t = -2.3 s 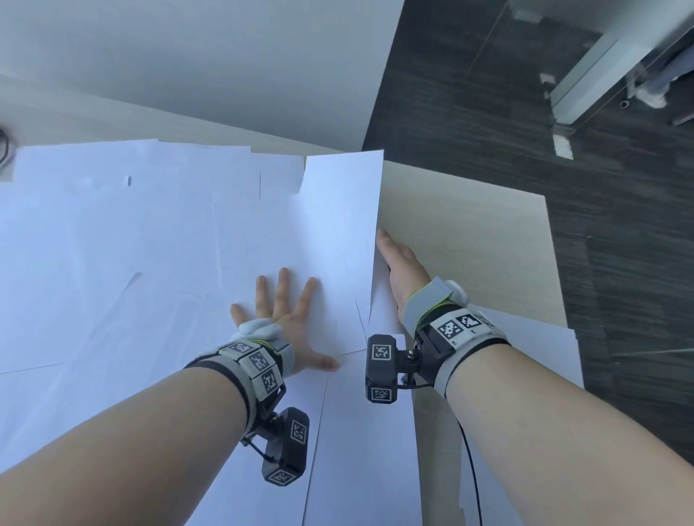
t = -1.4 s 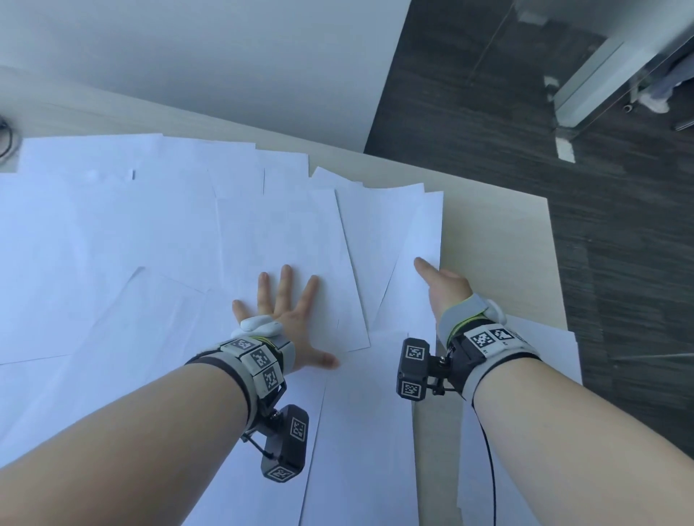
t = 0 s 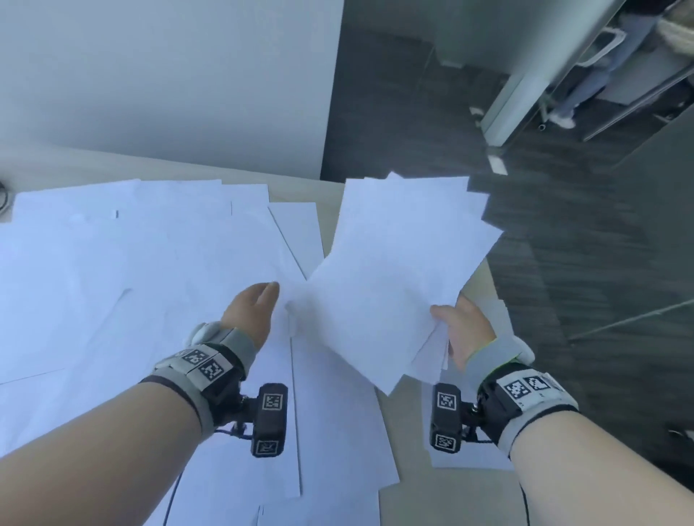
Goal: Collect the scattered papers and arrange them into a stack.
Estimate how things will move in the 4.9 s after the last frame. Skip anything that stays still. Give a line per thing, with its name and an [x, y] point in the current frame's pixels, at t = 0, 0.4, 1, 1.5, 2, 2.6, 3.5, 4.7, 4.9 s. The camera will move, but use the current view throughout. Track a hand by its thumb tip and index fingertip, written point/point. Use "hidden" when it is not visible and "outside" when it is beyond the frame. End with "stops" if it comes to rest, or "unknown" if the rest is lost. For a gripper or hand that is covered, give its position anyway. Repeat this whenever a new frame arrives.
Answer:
bunch of white paper sheets: [396, 271] [370, 286] [287, 379] [258, 412] [258, 412] [299, 413] [200, 413] [206, 411] [215, 415]
left hand: [275, 284]/[271, 282] [279, 332]/[286, 324] [243, 370]/[241, 377] [213, 409]/[213, 413] [214, 410]/[214, 413] [216, 402]/[217, 417] [150, 429]/[145, 430] [158, 426]/[151, 426] [163, 420]/[159, 419]
right hand: [430, 309]/[421, 294] [393, 365]/[388, 368] [372, 386]/[370, 384] [362, 431]/[359, 438] [395, 412]/[393, 415] [384, 427]/[379, 423] [335, 420]/[327, 417] [402, 396]/[394, 399] [455, 391]/[454, 388]

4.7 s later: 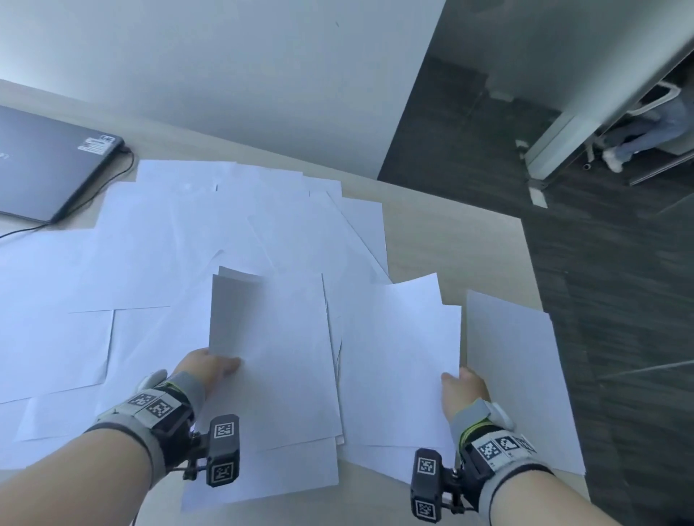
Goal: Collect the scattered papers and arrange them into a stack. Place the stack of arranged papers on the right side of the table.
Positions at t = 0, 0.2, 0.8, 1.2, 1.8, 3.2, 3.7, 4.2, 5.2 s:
bunch of white paper sheets: [276, 363] [286, 367] [323, 381] [348, 293] [354, 312] [491, 363] [519, 380] [517, 381] [518, 371]
left hand: [238, 367]/[231, 366] [244, 362]/[242, 360] [297, 366]/[288, 369] [309, 305]/[309, 312] [319, 328]/[319, 305] [467, 354]/[456, 343] [483, 372]/[483, 367] [489, 371]/[485, 351] [337, 360]/[339, 351]
right hand: [450, 379]/[442, 382] [502, 381]/[498, 381] [364, 389]/[361, 394] [389, 333]/[392, 323] [383, 351]/[383, 332] [535, 370]/[529, 366] [567, 384]/[560, 378] [565, 397]/[564, 378] [469, 363]/[465, 355]

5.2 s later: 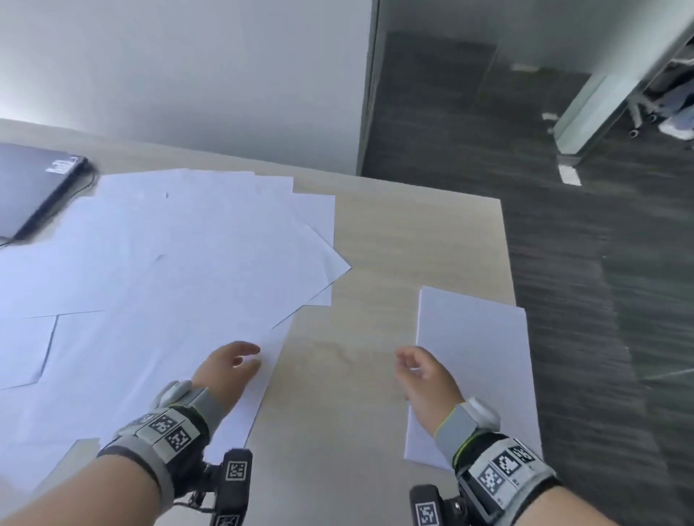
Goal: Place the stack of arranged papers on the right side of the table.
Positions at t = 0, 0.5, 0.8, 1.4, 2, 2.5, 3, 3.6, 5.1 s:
bunch of white paper sheets: [190, 347] [190, 347] [171, 374] [184, 368] [185, 345] [205, 307] [211, 308] [215, 302] [191, 327]
left hand: [256, 360]/[261, 350] [119, 346]/[103, 325] [117, 335]/[105, 316] [151, 350]/[140, 324] [158, 317]/[159, 319] [182, 295]/[184, 299] [185, 300]/[187, 302] [183, 296]/[186, 301] [162, 328]/[162, 322]
right hand: [397, 363]/[392, 355] [274, 360]/[280, 359] [250, 354]/[253, 354] [249, 348]/[249, 351] [280, 311]/[275, 314] [310, 263]/[344, 254] [311, 264]/[330, 269] [371, 279]/[376, 294] [256, 346]/[294, 310]

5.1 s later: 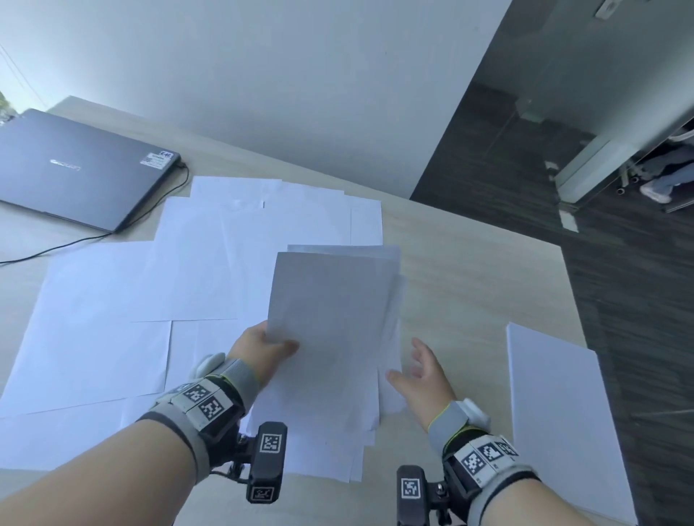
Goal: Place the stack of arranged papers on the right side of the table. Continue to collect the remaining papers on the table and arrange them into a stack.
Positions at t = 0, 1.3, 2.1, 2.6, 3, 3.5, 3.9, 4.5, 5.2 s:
bunch of white paper sheets: [331, 347] [445, 377] [567, 422] [566, 411] stops
bunch of white paper sheets: hidden hidden hidden hidden [348, 360] [348, 360] [306, 396] [308, 399] [315, 393]
left hand: [299, 345]/[298, 339] [417, 360]/[413, 352] [529, 399]/[513, 380] [508, 396]/[502, 381] [375, 364]/[375, 355] [266, 395]/[256, 333] [283, 414]/[285, 348] [285, 417]/[300, 352] [297, 389]/[297, 329]
right hand: [387, 370]/[412, 336] [486, 393]/[482, 382] [629, 444]/[622, 423] [628, 429]/[620, 409] [476, 382]/[469, 379] [375, 365]/[371, 361] [353, 362]/[357, 357] [344, 356]/[351, 357] [339, 380]/[346, 387]

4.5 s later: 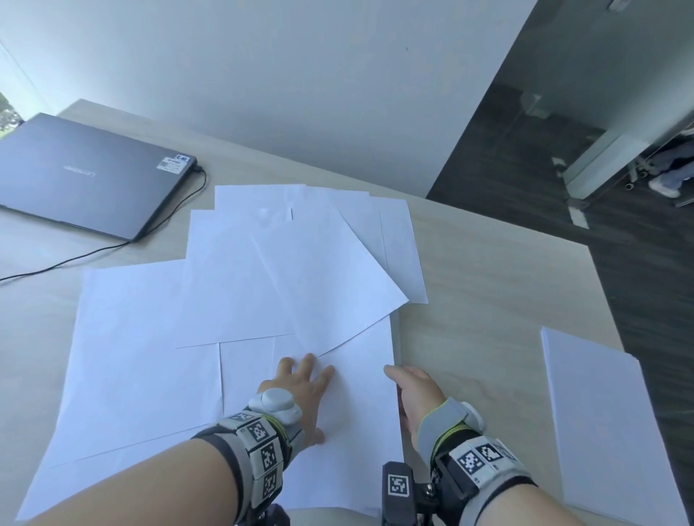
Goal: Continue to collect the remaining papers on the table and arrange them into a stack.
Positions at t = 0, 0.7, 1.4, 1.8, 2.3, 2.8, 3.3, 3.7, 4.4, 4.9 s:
bunch of white paper sheets: [352, 418] [357, 410] [472, 406] [552, 337] [533, 364] [628, 435] [618, 435] [614, 434] [606, 421] [606, 421]
left hand: [323, 434]/[333, 364] [334, 405]/[330, 340] [349, 350]/[330, 325] [487, 340]/[482, 330] [493, 364]/[480, 358] [573, 409]/[577, 395] [586, 426]/[571, 397] [588, 418]/[576, 396] [497, 380]/[493, 364] [322, 355]/[297, 306]
right hand: [382, 368]/[387, 368] [378, 393]/[382, 400] [518, 413]/[518, 431] [556, 372]/[585, 404] [569, 397]/[556, 389] [672, 458]/[658, 446] [659, 452]/[656, 433] [656, 440]/[656, 422] [632, 405]/[622, 387] [439, 364]/[435, 359]

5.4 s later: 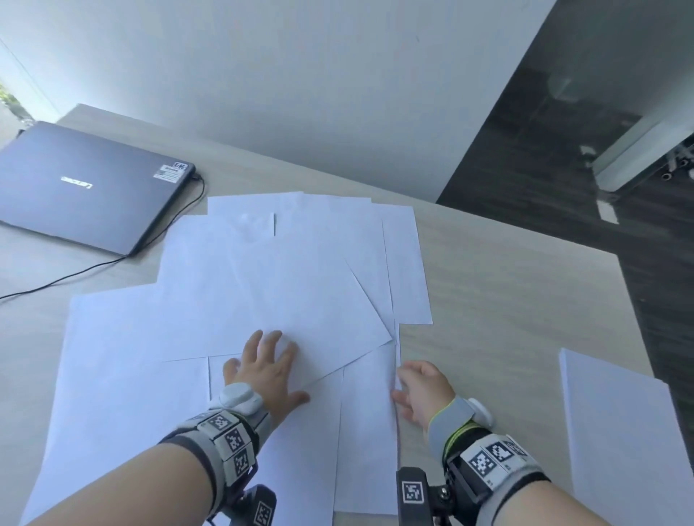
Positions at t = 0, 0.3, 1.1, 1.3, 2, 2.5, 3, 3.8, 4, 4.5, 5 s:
bunch of white paper sheets: [363, 423] [361, 423] [353, 430] [354, 427] [354, 433] [356, 432] [356, 434] [315, 422] [298, 439] [309, 426] [396, 427]
left hand: [311, 389]/[295, 343] [308, 391]/[296, 348] [302, 410]/[296, 351] [294, 402]/[296, 357] [285, 387]/[291, 369] [298, 389]/[294, 366] [262, 377]/[290, 352] [220, 457]/[238, 467] [216, 470]/[255, 462] [232, 411]/[234, 366] [278, 399]/[275, 360]
right hand: [400, 374]/[398, 367] [396, 379]/[395, 371] [373, 431]/[369, 423] [374, 423]/[369, 423] [375, 427]/[368, 430] [377, 425]/[373, 428] [375, 422]/[375, 421] [434, 390]/[413, 386] [342, 415]/[352, 415] [347, 424]/[347, 422] [435, 435]/[430, 431]

